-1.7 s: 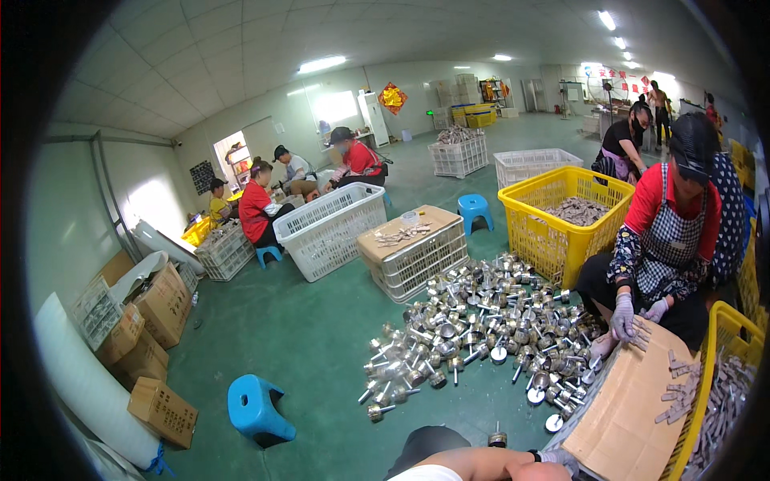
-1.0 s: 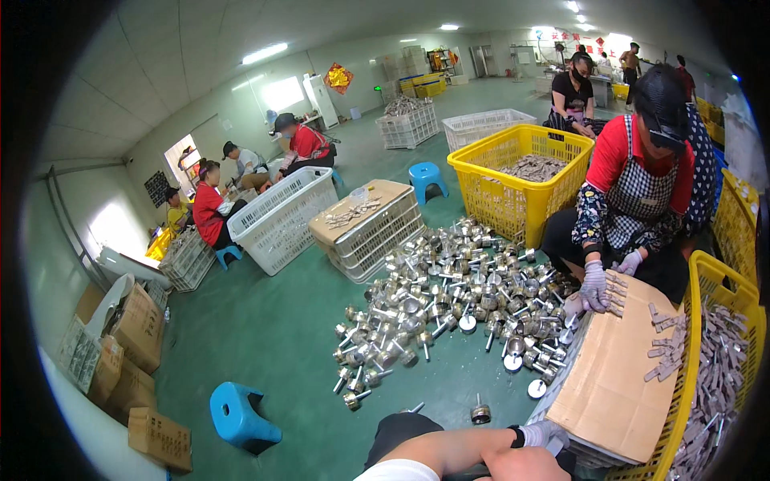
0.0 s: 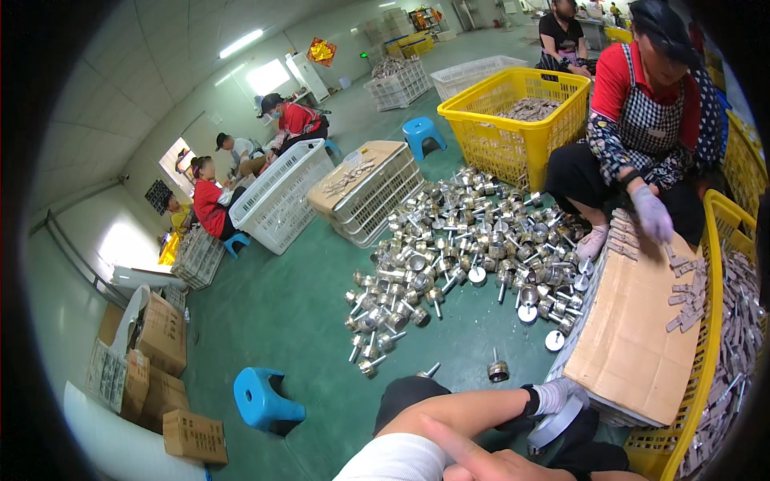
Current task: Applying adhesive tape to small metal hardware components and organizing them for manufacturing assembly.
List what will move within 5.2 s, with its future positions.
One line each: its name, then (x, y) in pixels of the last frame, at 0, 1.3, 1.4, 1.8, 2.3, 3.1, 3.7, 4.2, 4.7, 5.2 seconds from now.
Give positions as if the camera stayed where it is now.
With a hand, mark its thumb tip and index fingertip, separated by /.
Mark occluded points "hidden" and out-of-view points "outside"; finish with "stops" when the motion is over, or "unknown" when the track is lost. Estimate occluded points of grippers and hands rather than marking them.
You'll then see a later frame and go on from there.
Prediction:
roll of silver-white tape: (555, 423) (549, 423) (546, 422) (576, 410) (576, 401) (575, 406) (554, 420) (548, 418) stops
left hand: (577, 408)/(585, 407) (568, 413)/(580, 405) (567, 414)/(579, 405) (582, 407)/(589, 405) (577, 408)/(587, 401) (581, 404)/(588, 403) (568, 411)/(580, 409) (564, 412)/(574, 401) (561, 404)/(569, 401) (559, 412)/(571, 407)
right hand: outside/(437, 420) (457, 464)/(457, 459) (458, 463)/(456, 458) (479, 462)/(481, 454) (476, 459)/(481, 449) (481, 461)/(482, 451) (468, 469)/(471, 449) (467, 461)/(469, 459) (456, 461)/(459, 459) (468, 463)/(469, 461)

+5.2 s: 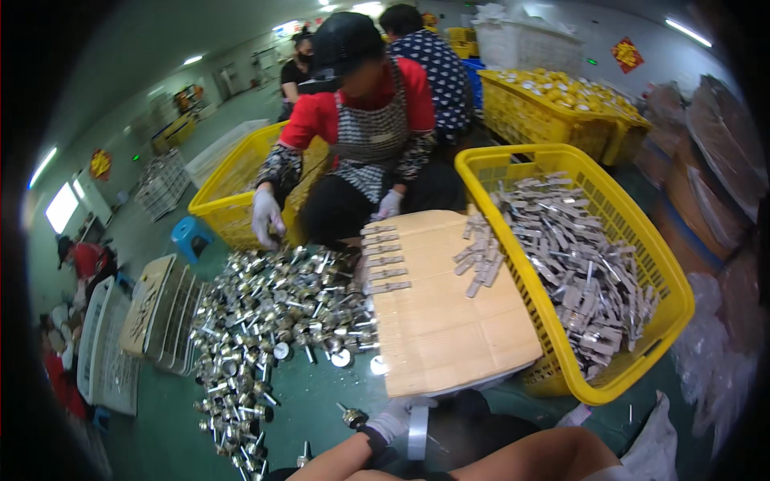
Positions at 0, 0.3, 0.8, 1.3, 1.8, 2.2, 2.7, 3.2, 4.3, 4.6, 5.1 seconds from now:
roll of silver-white tape: (419, 432) (426, 430) (429, 426) (431, 427) (429, 429) (434, 423) (435, 421) (422, 429) hidden hidden hidden
left hand: (428, 417)/(434, 406) (431, 414)/(440, 403) (435, 412)/(444, 401) (438, 412)/(444, 401) (438, 414)/(443, 401) (435, 409)/(447, 398) (424, 416)/(448, 399) (429, 410)/(438, 402) (438, 385)/(444, 383) (460, 351)/(467, 346) (441, 382)/(449, 374)

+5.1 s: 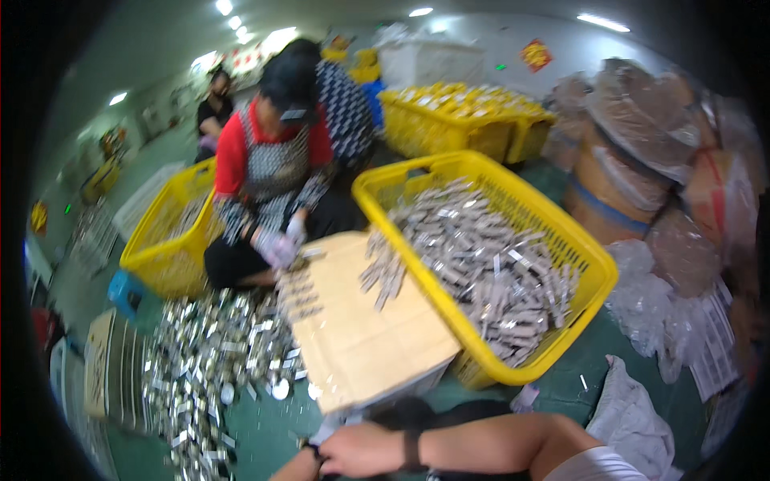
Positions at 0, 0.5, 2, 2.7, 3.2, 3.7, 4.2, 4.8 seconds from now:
left hand: (365, 395)/(371, 386) (369, 427)/(370, 416) (374, 434)/(370, 413) (377, 433)/(370, 412) (377, 433)/(369, 412) (376, 431)/(369, 411) (371, 429)/(369, 411) (368, 424)/(370, 411)
right hand: (328, 474)/(334, 464) (367, 434)/(370, 420) (373, 459)/(372, 445) (358, 453)/(370, 447) (356, 451)/(372, 446) (356, 453)/(372, 446) (358, 454)/(368, 445) (363, 455)/(373, 443)

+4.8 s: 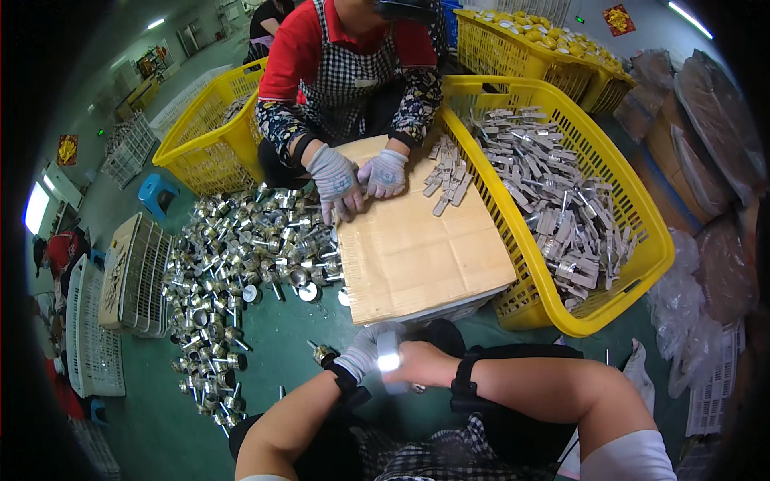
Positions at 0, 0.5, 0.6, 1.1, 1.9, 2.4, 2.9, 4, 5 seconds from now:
small dark cutting blade: hidden hidden hidden (419, 361) (410, 376) (411, 370) (411, 371) (408, 372) (414, 376)
right hand: (387, 379)/(399, 366) outside outside (392, 377)/(415, 374) (390, 384)/(410, 391) (386, 375)/(409, 386) (387, 376)/(408, 387) (385, 378)/(405, 388) (389, 384)/(409, 395)

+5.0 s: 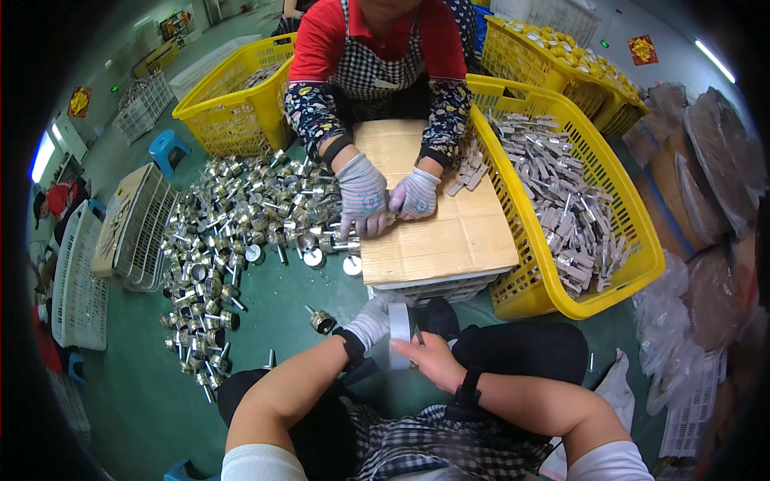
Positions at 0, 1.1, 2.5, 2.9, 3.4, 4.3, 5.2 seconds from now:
roll of silver-white tape: (399, 335) (413, 341) (391, 212) (386, 218) (387, 218) (389, 218) (380, 210)
small dark cutting blade: (420, 339) hidden (253, 364) (250, 361) (250, 366) (291, 337) hidden
left hand: (405, 315)/(411, 307) (413, 324)/(419, 312) (398, 191)/(398, 167) (392, 198)/(392, 175) (388, 192)/(393, 174) (385, 186)/(392, 175) (369, 175)/(385, 174)
right hand: (395, 344)/(412, 359) (411, 295)/(413, 293) (262, 371)/(264, 360) (257, 369)/(260, 356) (258, 373)/(256, 357) (291, 347)/(291, 330) (374, 209)/(395, 191)

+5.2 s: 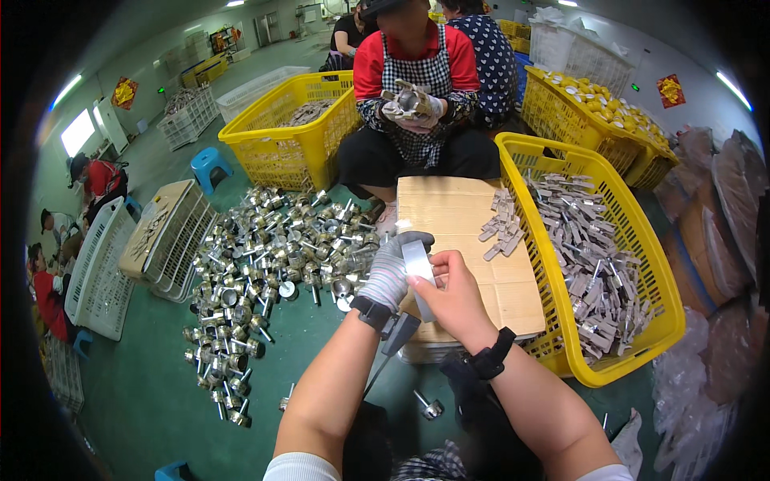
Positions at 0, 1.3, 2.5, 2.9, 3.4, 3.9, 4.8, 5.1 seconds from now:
roll of silver-white tape: (420, 277) (422, 281) (422, 281) (425, 282) (430, 290) (437, 293) stops
left hand: (411, 239)/(427, 239) (414, 248)/(427, 243) (413, 246)/(426, 243) (414, 248)/(428, 245) (429, 260)/(439, 252) (438, 264)/(447, 254) (443, 262)/(446, 246) (439, 256)/(450, 249)
right hand: (416, 279)/(436, 262) (410, 285)/(433, 273) (411, 286)/(434, 272) (413, 287)/(435, 274) (420, 277)/(423, 284) (431, 275)/(427, 288) stops

